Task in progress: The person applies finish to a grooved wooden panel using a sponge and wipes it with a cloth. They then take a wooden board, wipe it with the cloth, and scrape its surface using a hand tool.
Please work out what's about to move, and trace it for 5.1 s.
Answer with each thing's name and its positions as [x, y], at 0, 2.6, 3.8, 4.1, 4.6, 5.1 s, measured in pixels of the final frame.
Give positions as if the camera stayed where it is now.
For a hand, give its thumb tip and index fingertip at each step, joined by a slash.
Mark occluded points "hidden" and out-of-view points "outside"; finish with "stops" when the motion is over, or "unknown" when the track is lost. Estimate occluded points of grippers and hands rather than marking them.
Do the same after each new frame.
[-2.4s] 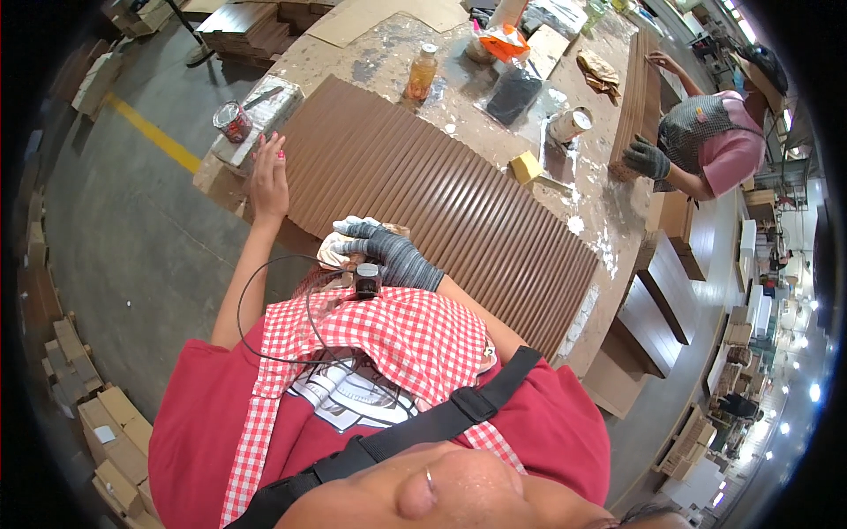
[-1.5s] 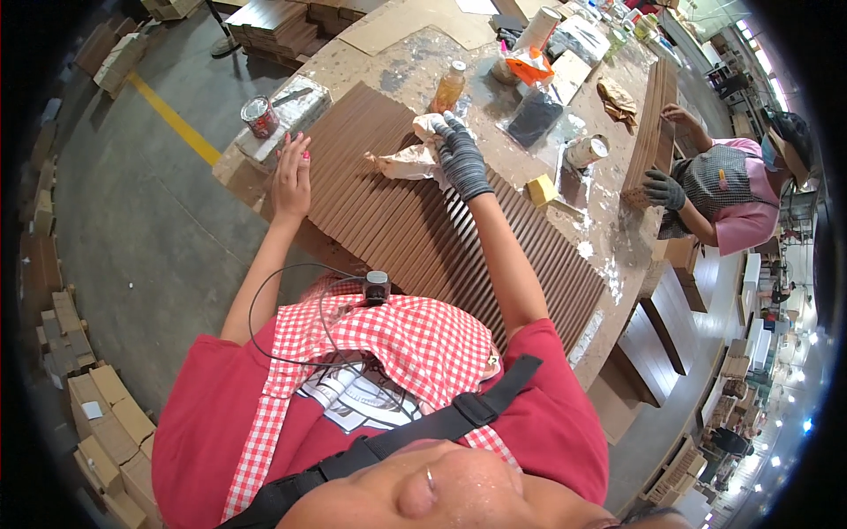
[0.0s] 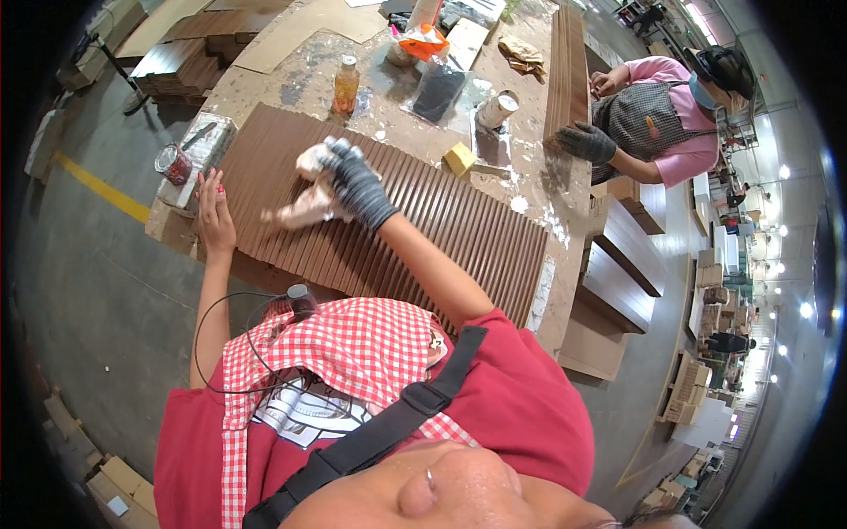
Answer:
stained white cloth: [315, 188] [371, 194] [385, 268] [400, 238] [415, 190] [406, 284]
right hand: [328, 181]/[319, 162] [375, 186]/[377, 165] [397, 256]/[383, 236] [410, 230]/[406, 209] [433, 181]/[436, 156] [423, 277]/[414, 254]

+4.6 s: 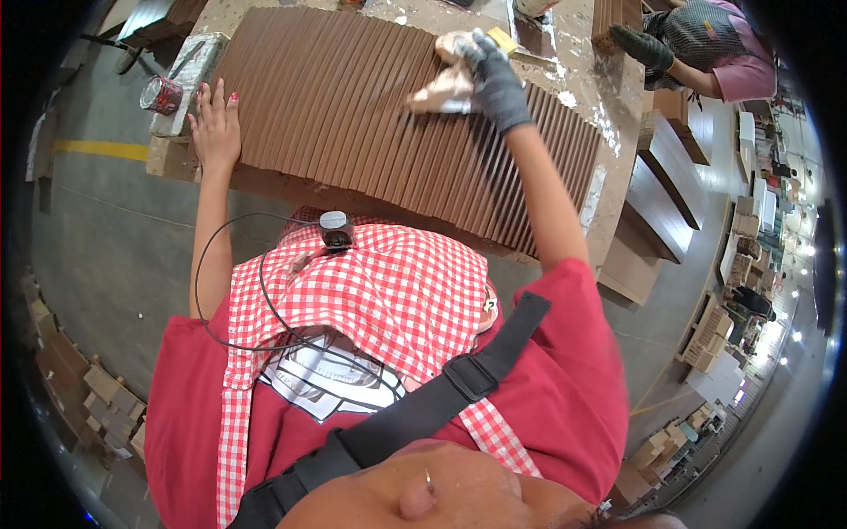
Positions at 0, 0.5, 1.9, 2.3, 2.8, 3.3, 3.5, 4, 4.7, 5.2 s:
stained white cloth: [451, 77] [442, 183] [512, 269] [568, 192] [565, 122] [558, 119] stops
row of stacked brown wooden boards: [401, 114] [401, 114] [401, 114] [397, 114] [378, 108] [369, 113] stops
right hand: [474, 68]/[477, 41] [462, 175]/[453, 148] [534, 271]/[530, 248] [579, 176]/[587, 163] [577, 117]/[579, 99] [565, 124]/[568, 111] stops

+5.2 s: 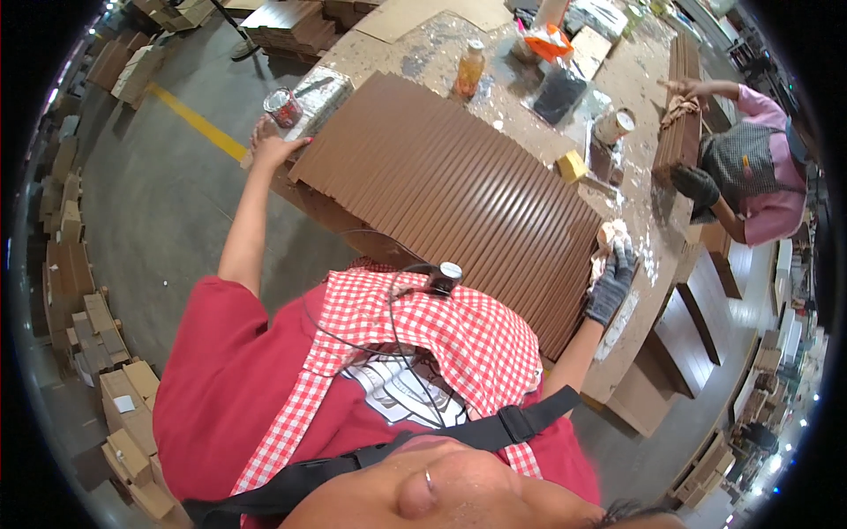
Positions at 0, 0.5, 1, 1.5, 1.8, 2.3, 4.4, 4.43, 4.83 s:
stained white cloth: [607, 246] [606, 242] [625, 290] [611, 323] [612, 324] [595, 313] [528, 336] [527, 348] [527, 347]
row of stacked brown wooden boards: [447, 202] [446, 203] [470, 214] [471, 212] [479, 218] [468, 210] [463, 182] stops
left hand: [304, 142]/[263, 118] [301, 130]/[278, 115] [295, 138]/[276, 132] unknown
right hand: [612, 254]/[616, 241] [609, 255]/[615, 242] [627, 284]/[636, 276] [621, 318]/[621, 307] [622, 322]/[622, 311] [610, 301]/[621, 291] [542, 338]/[547, 322] [543, 344]/[549, 329] [544, 357]/[550, 349]

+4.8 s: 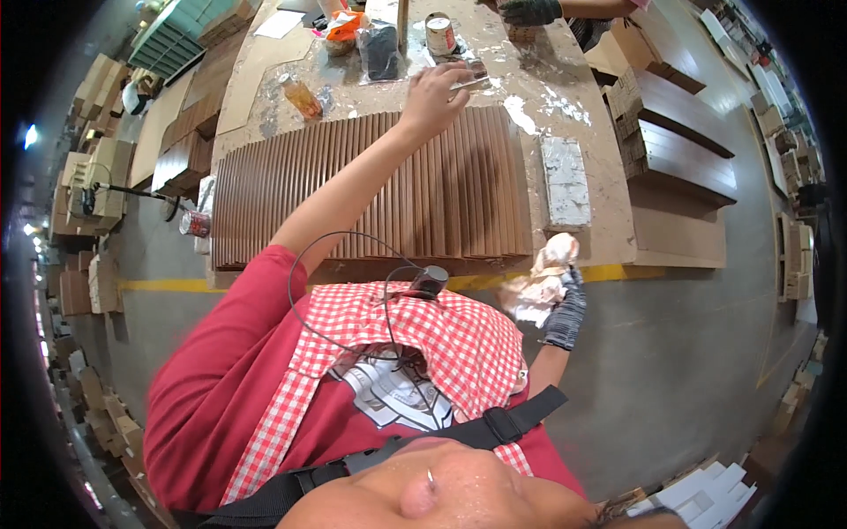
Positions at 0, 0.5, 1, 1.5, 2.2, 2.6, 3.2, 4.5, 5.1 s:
stained white cloth: [545, 275] [521, 214] [522, 213] [522, 213] [522, 207] [520, 263] [566, 232] [384, 195] [557, 121]
plastic bottle of amber liquid: [302, 98] [304, 104] [297, 105] [471, 51] [564, 104] [556, 118] stops
single brown wooden board: hidden hidden hidden hidden hidden [515, 178] [480, 162] [462, 164] [455, 159]
left hand: [463, 95]/[463, 75] [302, 95]/[279, 100] [299, 93]/[287, 95] [457, 44]/[449, 35] [531, 104]/[514, 86] [512, 112]/[501, 108] [402, 131]/[407, 111] [386, 203]/[384, 192] [391, 189]/[389, 178]
right hand: [565, 274]/[567, 261] [531, 225]/[539, 210] [526, 229]/[537, 215] [525, 229]/[534, 213] [527, 224]/[539, 211] [535, 267]/[542, 257] [583, 224]/[580, 208] [401, 208]/[389, 184] [584, 119]/[581, 106]

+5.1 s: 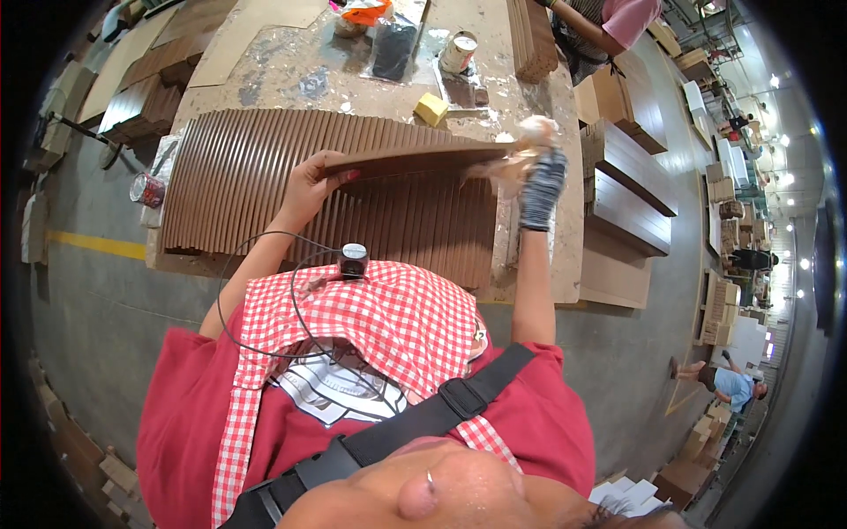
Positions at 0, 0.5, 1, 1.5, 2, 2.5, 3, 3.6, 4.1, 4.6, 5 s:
stained white cloth: [521, 151] [359, 163] [365, 178] [510, 147] [367, 169] [352, 164] [340, 164] [327, 150] [443, 95] [436, 121] [375, 212]
single brown wooden board: [421, 160] [403, 154] [402, 158] [402, 158] [409, 146] [408, 139] [406, 137] [402, 133] [368, 144] [366, 144] [373, 127]
left hand: [351, 173]/[352, 163] [316, 153]/[334, 152] [319, 155]/[342, 158] [328, 164]/[340, 168] [334, 186]/[351, 188] [326, 201]/[339, 218] [341, 205]/[349, 197] [348, 199]/[353, 183] [332, 170]/[336, 166] [300, 161]/[323, 156] [297, 154]/[319, 150]
right hand: [547, 154]/[547, 143] [354, 173]/[349, 146] [371, 189]/[366, 172] [513, 166]/[524, 147] [383, 194]/[364, 178] [367, 186]/[352, 168] [360, 184]/[344, 167] [347, 158]/[335, 138] [468, 88]/[465, 79] [438, 130]/[437, 115] [392, 218]/[378, 199]

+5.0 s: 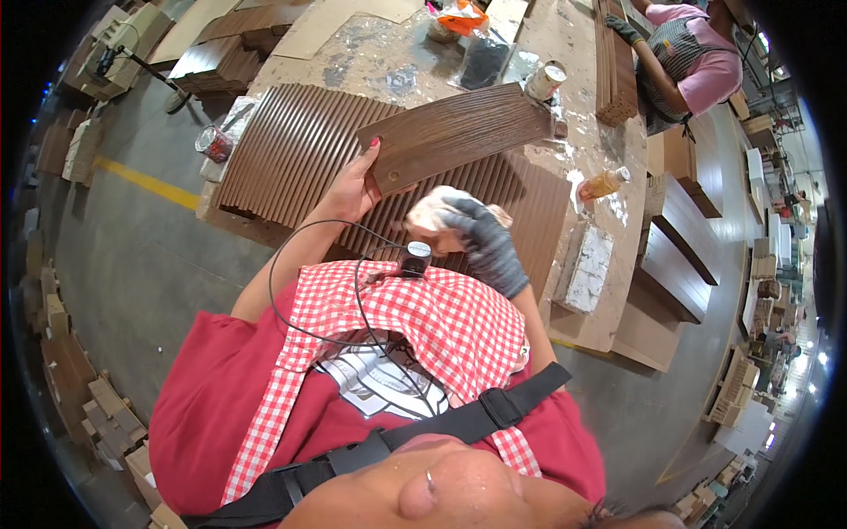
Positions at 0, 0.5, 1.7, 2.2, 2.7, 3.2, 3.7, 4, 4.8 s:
stained white cloth: [438, 217] [561, 218] [571, 233] [572, 219] [569, 225] [566, 243] [607, 243] stops
single brown wooden board: [454, 135] [448, 179] [439, 173] stops
left hand: [375, 144]/[396, 144] [374, 204]/[397, 194] [278, 158]/[280, 147] [285, 159]/[289, 152] [287, 154]/[291, 150] [283, 159]/[285, 150] [233, 143]/[199, 143] [223, 137]/[207, 144] [250, 170]/[225, 156]
right hand: [453, 226]/[444, 205] [585, 221]/[593, 198] [584, 223]/[588, 221] [583, 193]/[585, 186] [567, 181]/[569, 171] [573, 199]/[574, 189] [587, 203]/[587, 185] [558, 201]/[558, 182] [525, 204]/[526, 186]

